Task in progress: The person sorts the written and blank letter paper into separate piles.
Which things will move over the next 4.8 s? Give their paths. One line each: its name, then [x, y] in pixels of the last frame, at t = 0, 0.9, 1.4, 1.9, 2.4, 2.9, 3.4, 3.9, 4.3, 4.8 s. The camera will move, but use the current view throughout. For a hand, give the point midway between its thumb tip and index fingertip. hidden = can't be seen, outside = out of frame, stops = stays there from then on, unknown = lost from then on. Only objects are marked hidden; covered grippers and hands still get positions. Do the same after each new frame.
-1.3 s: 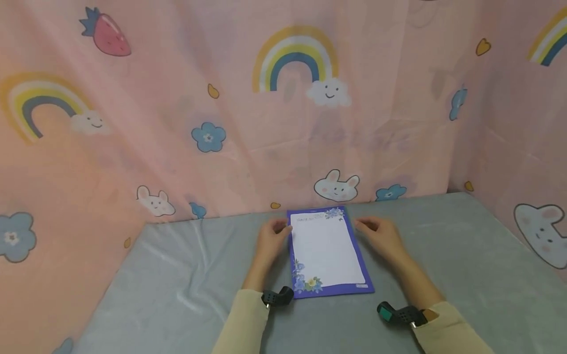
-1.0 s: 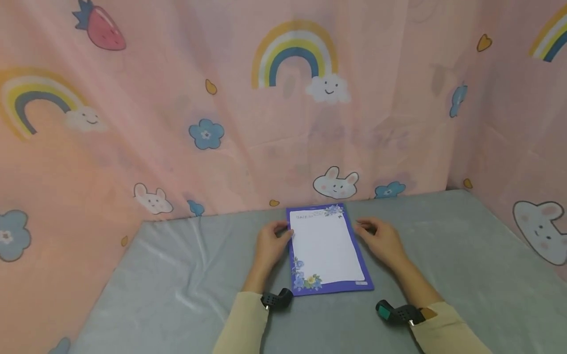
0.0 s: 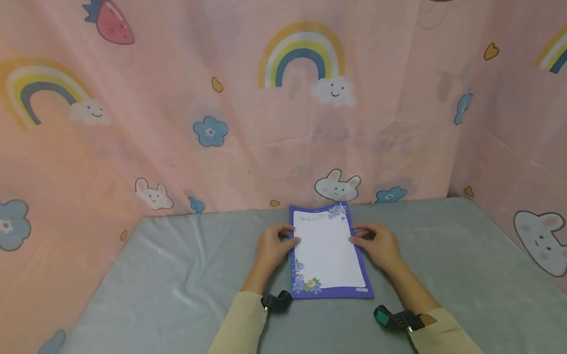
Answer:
purple-bordered floral letter paper: [328, 250] [330, 247] [333, 244] [335, 241] [354, 239] [361, 236] [388, 232] [400, 245] stops
left hand: [305, 234] [307, 236] [306, 233] [307, 225] [330, 230] [338, 222] [370, 236] [379, 248] [378, 252] [349, 238]
right hand: [360, 233] [364, 230] [367, 227] [372, 220] [383, 212] [391, 216] [418, 218] [427, 231] [424, 236] [414, 230]

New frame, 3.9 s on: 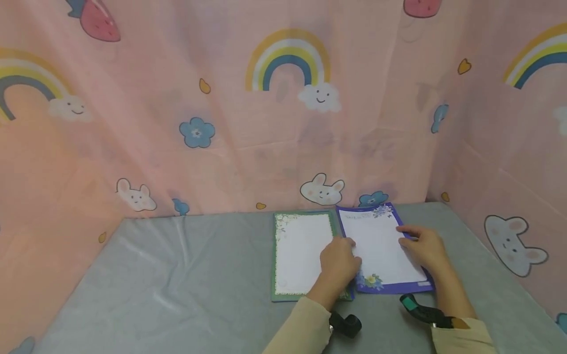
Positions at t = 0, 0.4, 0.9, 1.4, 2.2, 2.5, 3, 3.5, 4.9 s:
green-bordered floral letter paper: [307, 254] [307, 254] [307, 254] [307, 254] [307, 252] [306, 250] [306, 249] [303, 247] [303, 242]
left hand: [361, 250] [360, 254] [332, 240] [289, 237] [286, 237] [285, 239] [285, 242] [284, 237] [288, 233]
right hand: [406, 234] [404, 238] [394, 233] [352, 233] [337, 240] [337, 240] [337, 240] [337, 240] [337, 232]

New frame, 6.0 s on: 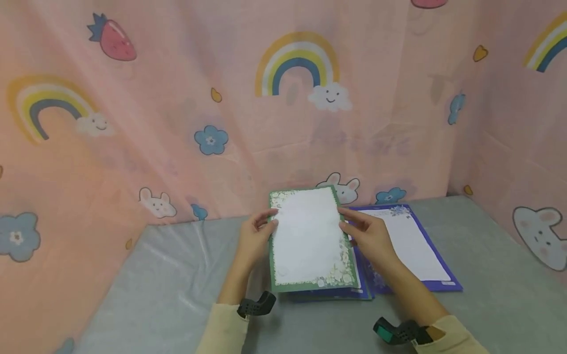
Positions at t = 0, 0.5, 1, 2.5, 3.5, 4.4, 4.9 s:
green-bordered floral letter paper: [310, 237] [280, 228] [250, 226] [258, 256] stops
left hand: [286, 215] [257, 206] [233, 210] [248, 247] [245, 252] [289, 237] [308, 248]
right hand: [347, 216] [319, 205] [289, 205] [290, 245] [287, 249] [327, 237] [360, 236]

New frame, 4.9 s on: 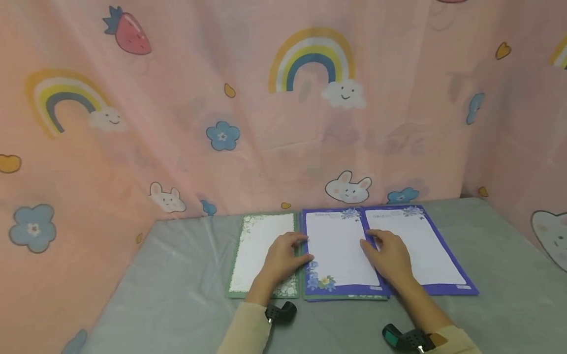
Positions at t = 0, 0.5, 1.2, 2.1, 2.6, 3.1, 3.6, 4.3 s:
purple-bordered floral letter paper: [340, 251] [340, 248] [339, 245] [345, 237] [361, 223] [390, 213] [423, 217] [423, 233]
left hand: [318, 247] [319, 248] [318, 246] [320, 228] [331, 212] [362, 203] [386, 211] [391, 229]
right hand: [371, 236] [372, 239] [371, 234] [383, 221] [403, 208] [438, 197] [467, 199] [461, 214]

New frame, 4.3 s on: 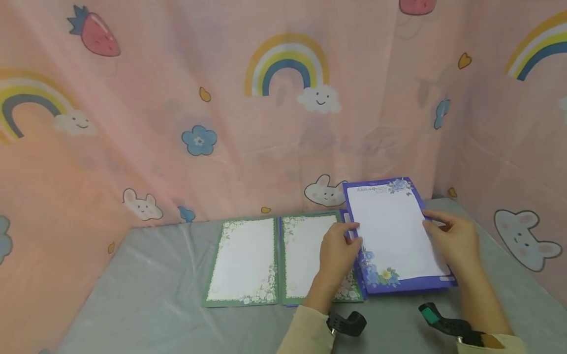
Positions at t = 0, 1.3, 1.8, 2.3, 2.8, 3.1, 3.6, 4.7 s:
purple-bordered floral letter paper: [395, 234] [387, 249] stops
left hand: [367, 231] [364, 249] [364, 249] [366, 249] [355, 239] [319, 242] [297, 254] [298, 255]
right hand: [432, 215] [413, 236] [411, 236] [409, 235] [384, 226] [364, 228] [348, 243] [348, 243]

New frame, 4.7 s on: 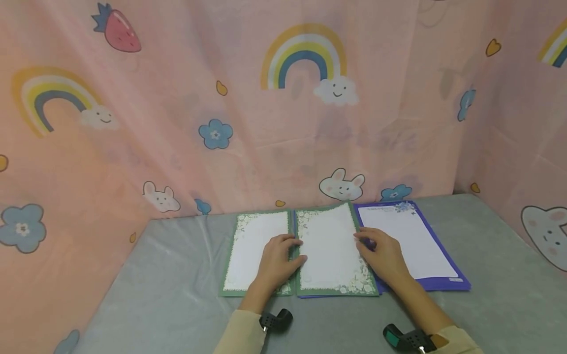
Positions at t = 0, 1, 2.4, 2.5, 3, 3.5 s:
left hand: [312, 249] [311, 248] [306, 245] [305, 243] stops

